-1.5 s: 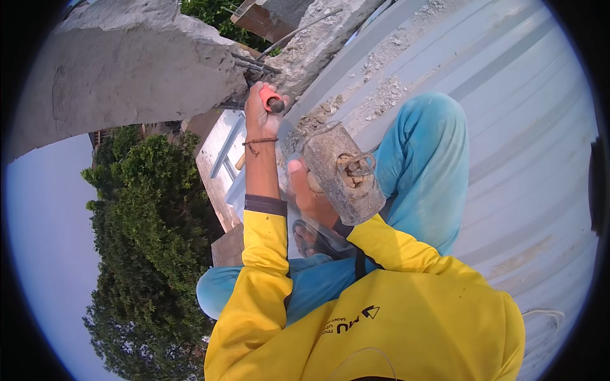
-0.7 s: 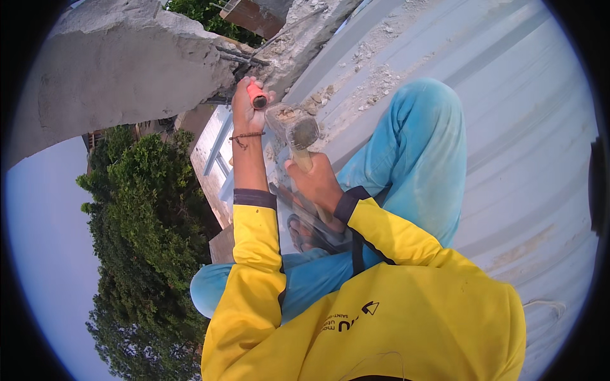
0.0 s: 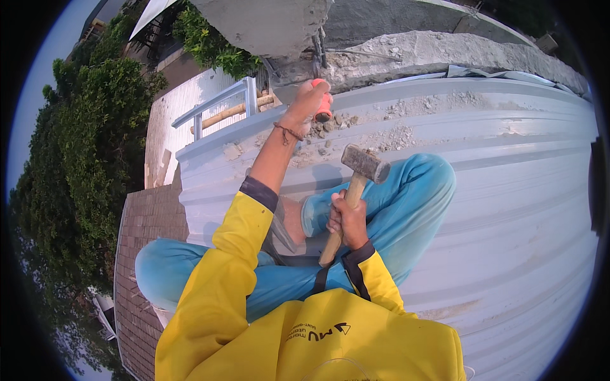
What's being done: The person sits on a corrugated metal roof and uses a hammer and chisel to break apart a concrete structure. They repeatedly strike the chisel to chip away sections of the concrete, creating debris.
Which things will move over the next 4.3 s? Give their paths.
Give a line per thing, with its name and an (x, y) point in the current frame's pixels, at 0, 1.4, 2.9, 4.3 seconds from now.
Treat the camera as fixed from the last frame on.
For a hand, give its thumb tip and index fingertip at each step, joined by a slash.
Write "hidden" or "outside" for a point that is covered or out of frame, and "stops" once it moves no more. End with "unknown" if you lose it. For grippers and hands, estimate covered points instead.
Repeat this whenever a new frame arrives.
sledge hammer with wooden handle: (356, 189) (374, 178) (350, 188) (349, 187)
steel chisel with orange grip: (321, 98) (336, 70) (328, 142) (329, 144)
left hand: (329, 86)/(327, 90) (324, 57)/(331, 61) (346, 143)/(328, 144) (343, 144)/(329, 145)
right hand: (334, 195)/(341, 202) (356, 191)/(358, 193) (359, 160)/(369, 149) (360, 84)/(353, 74)

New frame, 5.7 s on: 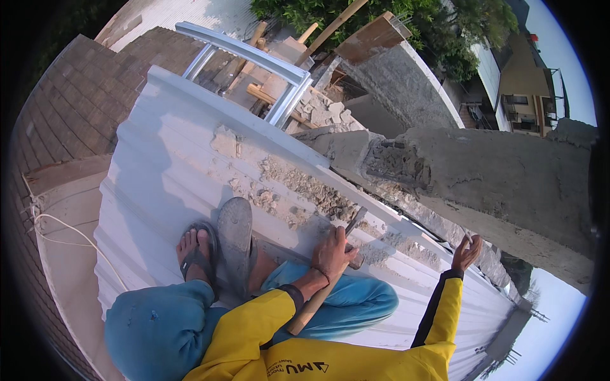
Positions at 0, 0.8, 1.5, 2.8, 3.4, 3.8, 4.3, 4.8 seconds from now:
sledge hammer with wooden handle: (319, 293) (320, 298) (318, 299) (319, 298) (321, 296) (328, 278) (325, 271) (416, 272)
steel chisel with orange grip: (347, 233) (350, 240) (349, 241) (351, 242) (349, 240) (345, 230) (338, 223) (382, 223)
left hand: (356, 249)/(342, 237) (357, 254)/(344, 245) (356, 254)/(343, 244) (357, 255)/(345, 244) (356, 254)/(344, 243) (353, 247)/(341, 232) (347, 231)/(338, 217) (373, 231)/(379, 221)
right hand: (467, 235)/(472, 235) (448, 196)/(448, 196) (444, 189)/(442, 190) (441, 181)/(439, 183) (442, 179)/(441, 179) (440, 193)/(447, 191) (312, 270)/(343, 261) (407, 286)/(421, 273)

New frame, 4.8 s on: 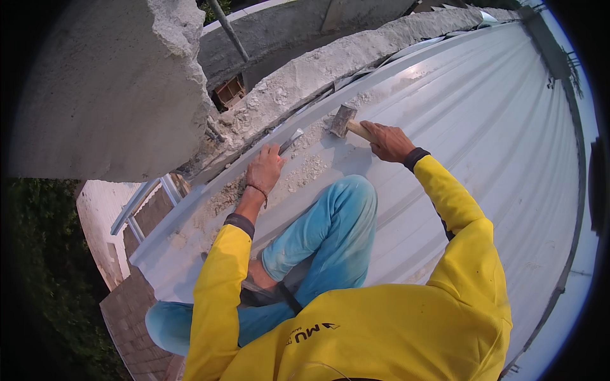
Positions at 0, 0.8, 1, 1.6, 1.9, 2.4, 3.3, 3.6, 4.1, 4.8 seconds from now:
sledge hammer with wooden handle: (360, 130) (382, 122) (385, 126) (392, 130) (392, 130) (393, 131) (384, 123) (381, 116) stops
steel chisel with orange grip: (281, 150) (275, 162) (280, 163) (287, 170) (289, 172) (290, 175) (279, 158) (276, 150) (261, 161) (259, 118)
left hand: (285, 161)/(276, 153) (267, 164)/(269, 158) (269, 169)/(272, 162) (277, 175)/(278, 170) (278, 176)/(279, 171) (280, 178)/(279, 175) (269, 164)/(271, 157) (271, 160)/(269, 148) (259, 146)/(260, 154) (242, 106)/(248, 109)
right hand: (372, 147)/(365, 124) (390, 132)/(391, 113) (391, 132)/(393, 116) (394, 135)/(398, 120) (394, 135)/(397, 121) (395, 136)/(398, 121) (393, 133)/(391, 112) (390, 127)/(387, 107) (389, 122)/(387, 104) (388, 121)/(387, 105)

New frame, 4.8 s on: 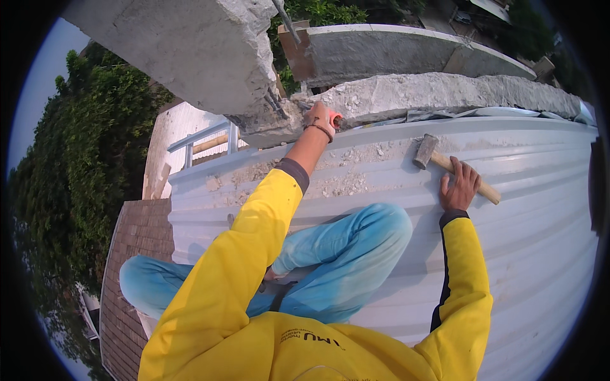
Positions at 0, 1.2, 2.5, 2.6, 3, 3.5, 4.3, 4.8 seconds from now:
sledge hammer with wooden handle: (445, 163) (449, 162) (450, 162) (450, 163) (451, 162) (452, 161) (392, 208) (394, 221)
steel chisel with orange grip: (331, 117) (292, 147) (276, 136) (278, 137) (268, 127) (272, 157) (252, 161) (270, 144)
left hand: (321, 99)/(325, 105) (289, 127)/(291, 136) (270, 116)/(278, 120) (269, 118)/(277, 122) (267, 107)/(274, 112) (265, 135)/(272, 137) (254, 138)/(259, 139) (272, 121)/(270, 124)
right hand: (449, 176)/(455, 159) (453, 174)/(459, 157) (457, 176)/(461, 158) (457, 176)/(461, 157) (458, 175)/(462, 157) (455, 169)/(460, 159) (344, 206)/(359, 200) (356, 229)/(367, 225)

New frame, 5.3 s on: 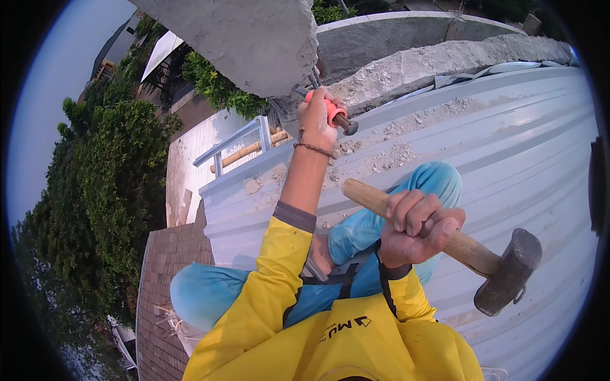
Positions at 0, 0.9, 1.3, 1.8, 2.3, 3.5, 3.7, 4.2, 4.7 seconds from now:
sledge hammer with wooden handle: (467, 250) (419, 187) (368, 170) (384, 179) (441, 237) (355, 169) (395, 191) (370, 175) (358, 171)
right hand: (436, 210)/(422, 212) (383, 190)/(385, 199) (346, 181)/(351, 189) (368, 183)/(370, 194) (399, 180)/(395, 194) (353, 182)/(355, 194) (362, 194)/(365, 204) (346, 189)/(351, 196) (338, 179)/(342, 191)

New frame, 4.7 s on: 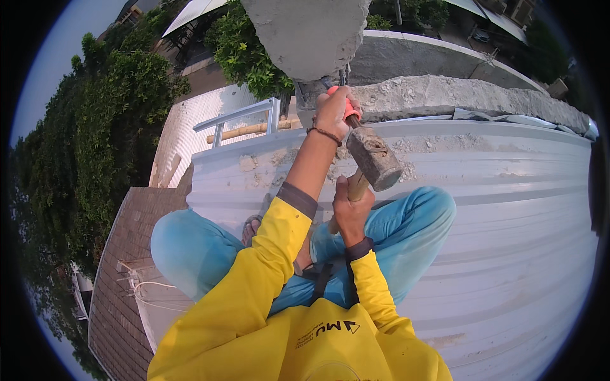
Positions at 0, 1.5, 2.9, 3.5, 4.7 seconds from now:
sledge hammer with wooden handle: (364, 174) (456, 291) (374, 183) (386, 188) (452, 222)
right hand: (342, 177)/(343, 190) (459, 240)/(431, 239) (348, 185)/(351, 196) (354, 190)/(356, 202) (407, 201)/(406, 211)

